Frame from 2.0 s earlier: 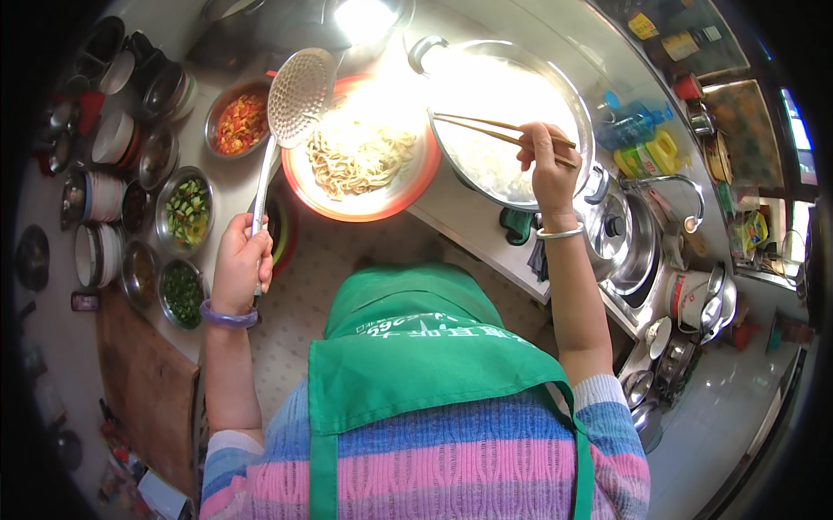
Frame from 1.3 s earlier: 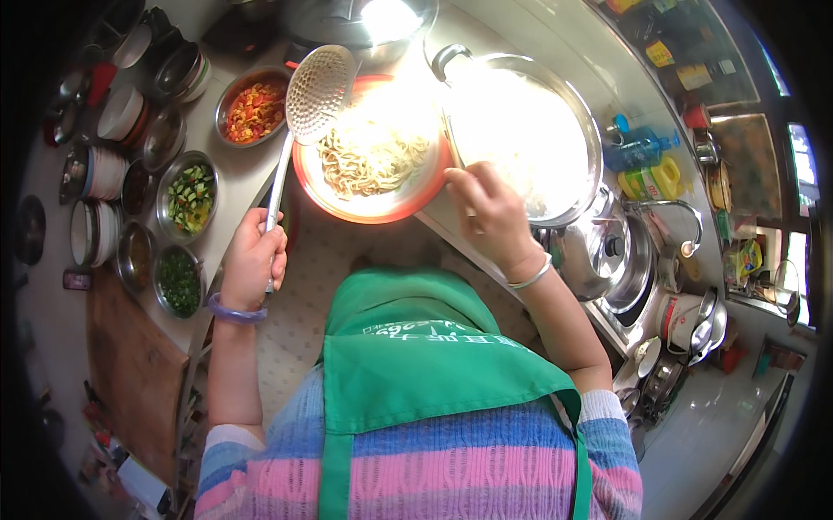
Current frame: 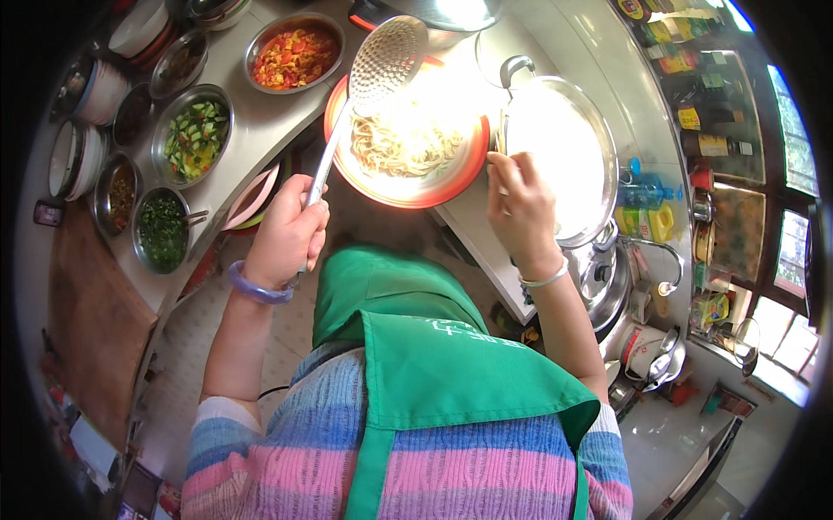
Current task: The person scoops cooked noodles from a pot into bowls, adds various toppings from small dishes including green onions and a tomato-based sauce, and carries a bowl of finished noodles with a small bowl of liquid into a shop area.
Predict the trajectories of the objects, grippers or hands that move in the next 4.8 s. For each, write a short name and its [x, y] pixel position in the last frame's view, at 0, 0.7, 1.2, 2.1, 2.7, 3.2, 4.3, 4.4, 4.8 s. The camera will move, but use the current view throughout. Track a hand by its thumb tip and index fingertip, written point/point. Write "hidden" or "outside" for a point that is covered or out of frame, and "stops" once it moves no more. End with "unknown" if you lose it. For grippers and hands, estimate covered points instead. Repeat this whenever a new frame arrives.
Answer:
metal slotted skimmer: [367, 95] [346, 98] [336, 100] [315, 104] [322, 110] [332, 116] [350, 103] [353, 102] [338, 89]
pair of long wooden chopsticks: [501, 149] [484, 149] [467, 171] [558, 67] [560, 94] [589, 114] [595, 133] [603, 133] [578, 146]
left hand: [323, 202]/[327, 193] [312, 204]/[317, 195] [306, 203]/[310, 194] [302, 215]/[305, 209] [309, 217]/[312, 211] [316, 220]/[318, 214] [315, 215]/[320, 201] [316, 216]/[322, 203] [305, 215]/[308, 203]
right hand: [500, 177]/[496, 162] [479, 174]/[476, 158] [498, 171]/[490, 174] [495, 108]/[499, 105] [499, 119]/[502, 114] [525, 103]/[533, 101] [584, 137]/[586, 136] [596, 135]/[599, 138] [595, 136]/[575, 137]

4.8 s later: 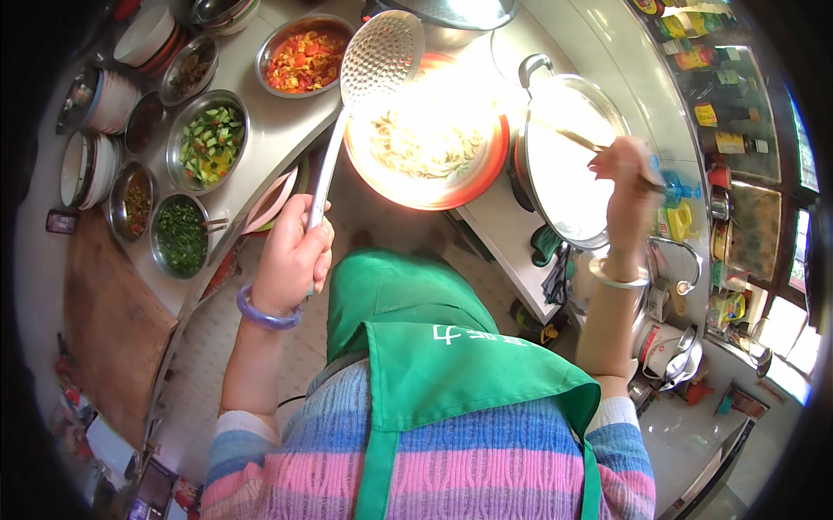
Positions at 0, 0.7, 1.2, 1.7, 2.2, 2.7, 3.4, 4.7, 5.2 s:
metal slotted skimmer: [359, 94] [366, 98] [388, 77] [585, 112] [588, 138] [593, 158] [647, 137] [602, 172] [591, 177]
pair of long wooden chopsticks: [607, 156] [478, 160] [583, 193] [631, 228] [618, 217] [641, 195] [705, 196] [679, 264] [617, 220]
scoop of cooked noodles: hidden hidden hidden [579, 192] [572, 180] [593, 160] [662, 140] [599, 169] [590, 162]
left hand: [328, 223]/[331, 210] [327, 221]/[330, 210] [319, 194]/[335, 187] [515, 155]/[510, 156] [543, 171]/[534, 180] [546, 187]/[548, 196] [586, 177]/[586, 178] [547, 202]/[554, 211] [537, 210]/[544, 221]
right hand: [624, 146]/[604, 146] [478, 157]/[470, 150] [607, 217]/[593, 201] [647, 232]/[641, 225] [635, 216]/[623, 210] [659, 197]/[645, 192] [727, 207]/[710, 191] [690, 262]/[681, 251] [636, 240]/[628, 227]

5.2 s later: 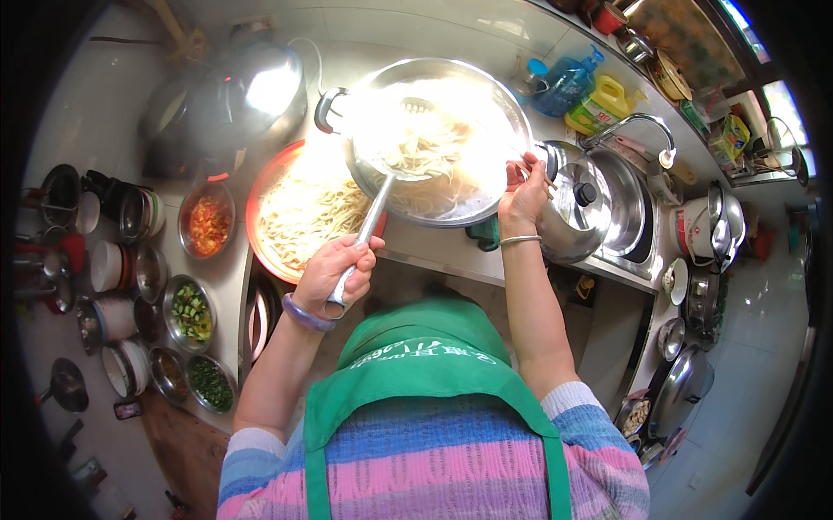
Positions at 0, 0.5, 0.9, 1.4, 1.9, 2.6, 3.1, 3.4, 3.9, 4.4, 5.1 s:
metal slotted skimmer: [396, 170] [391, 168] [371, 131] [352, 123] [353, 125] [383, 165] [388, 158] [393, 149] [396, 167] [405, 175] [401, 142]
pair of long wooden chopsticks: [510, 159] [537, 137] [516, 105] [464, 142] [538, 130] [453, 140] [576, 142] [489, 157] [549, 121] [507, 126] [494, 149]
scoop of cooked noodles: [423, 140] [414, 139] [397, 105] [386, 91] [387, 90] [401, 134] [421, 127] [424, 118] [428, 144] [435, 150] [432, 108]
left hand: [361, 243]/[381, 243] [354, 240]/[374, 240] [321, 224]/[346, 219] [309, 217]/[338, 208] [311, 214]/[338, 208] [347, 237]/[366, 235] [338, 233]/[359, 234] [334, 221]/[357, 221] [349, 236]/[369, 234] [353, 248]/[373, 244] [342, 216]/[365, 215]
right hand: [544, 161]/[527, 156] [588, 126]/[560, 130] [516, 99]/[507, 102] [474, 122]/[468, 131] [566, 122]/[547, 121] [481, 162]/[471, 160] [619, 129]/[602, 130] [548, 131]/[535, 136] [602, 114]/[584, 114] [566, 134]/[551, 131] [560, 130]/[549, 134]

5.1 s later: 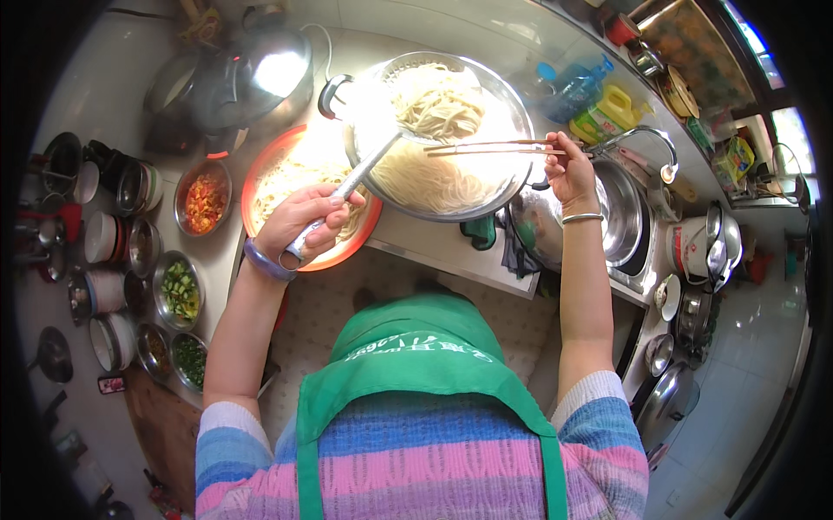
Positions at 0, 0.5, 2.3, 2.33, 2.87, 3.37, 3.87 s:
metal slotted skimmer: [401, 131] [407, 155] [400, 96] [399, 95] [393, 92] [389, 94] [386, 96]
pair of long wooden chopsticks: [495, 148] [545, 127] [508, 136] [503, 135] [456, 141] [526, 150] [483, 125]
scoop of cooked noodles: [436, 101] [441, 130] [428, 62] [427, 61] [423, 57] [419, 58] [414, 59]
left hand: [336, 201]/[359, 201] [357, 223]/[378, 224] [323, 172]/[356, 175] stops
right hand: [562, 134]/[551, 138] [585, 113]/[566, 117] [516, 125]/[504, 127] [511, 123]/[499, 126] [473, 127]/[464, 131] [549, 132]/[537, 129] [485, 113]/[476, 115]

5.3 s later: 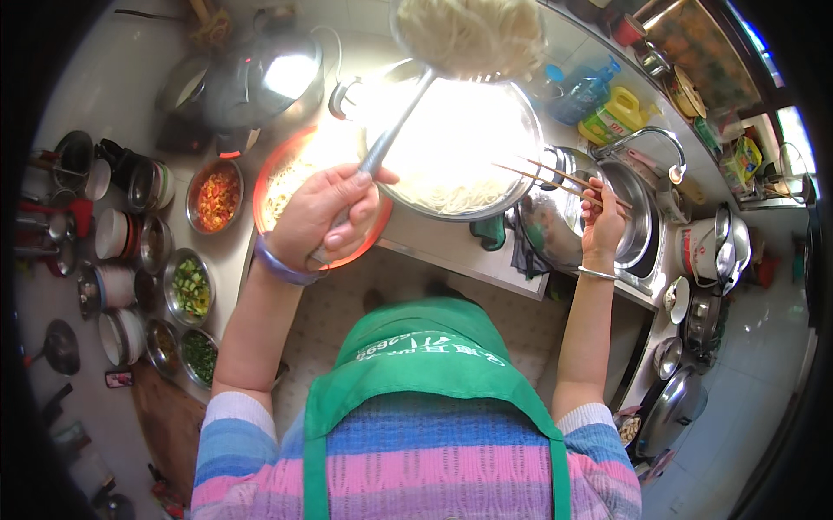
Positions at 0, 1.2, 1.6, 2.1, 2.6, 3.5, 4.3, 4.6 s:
metal slotted skimmer: [431, 74] [413, 72] [409, 55] [346, 175] [257, 207] [405, 136] [428, 182] [428, 182]
pair of long wooden chopsticks: [562, 181] [548, 178] [549, 176] [559, 161] [479, 149] [512, 164] [601, 215] [483, 282]
scoop of cooked noodles: [471, 34] [459, 34] [458, 22] [385, 126] [324, 197] stops
left hand: [363, 174]/[393, 181] [336, 169]/[367, 172] [323, 161]/[361, 164] [305, 258]/[323, 261] [277, 277]/[277, 274] [381, 221]/[371, 195] [347, 277]/[349, 277] [389, 346]/[391, 342]
right hand: [606, 186]/[593, 182] [590, 178]/[578, 174] [595, 181]/[582, 176] [609, 174]/[594, 165] [550, 145]/[532, 140] [528, 152]/[522, 150] [651, 208]/[637, 215] [486, 290]/[482, 288]

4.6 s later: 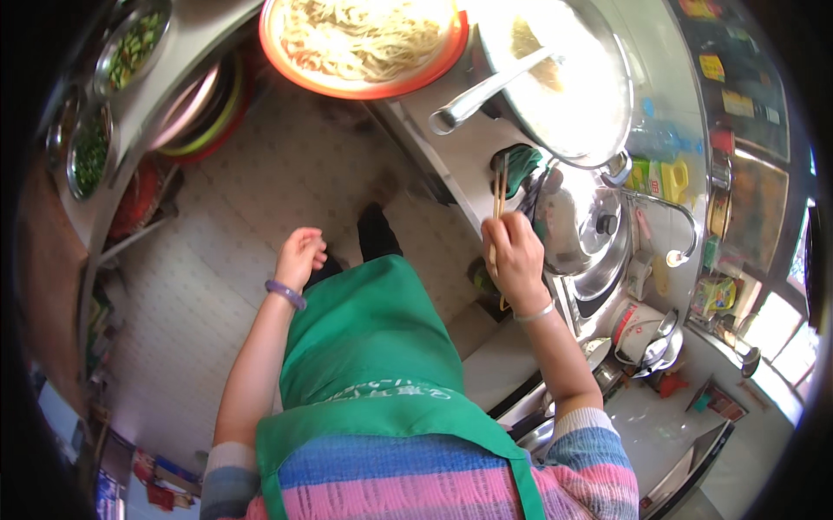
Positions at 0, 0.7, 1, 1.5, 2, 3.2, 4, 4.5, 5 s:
pair of long wooden chopsticks: [498, 221] [476, 160] [486, 159] [481, 164] [474, 157] [446, 174] [124, 367] hidden hidden
large red-rimmed noodle basin: [363, 29] [363, 29] [363, 29] [363, 29] [363, 29] [352, 40] [166, 292] [68, 325] [57, 308]
scoop of cooked noodles: [363, 31] [363, 31] [363, 31] [363, 31] [363, 31] [349, 36] [162, 290] [67, 326] [56, 308]
left hand: [315, 236]/[318, 232] [297, 323]/[300, 318] [294, 320]/[296, 315] [292, 320]/[294, 316] [284, 315]/[286, 310] [304, 109]/[309, 103] [191, 356]/[190, 350] [102, 360]/[99, 356] [79, 343]/[77, 338]
right hand: [493, 232]/[494, 228] [499, 145]/[498, 138] [505, 111]/[506, 126] [494, 99]/[494, 124] [490, 96]/[494, 122] [472, 180]/[472, 179] [89, 377]/[86, 379] unknown

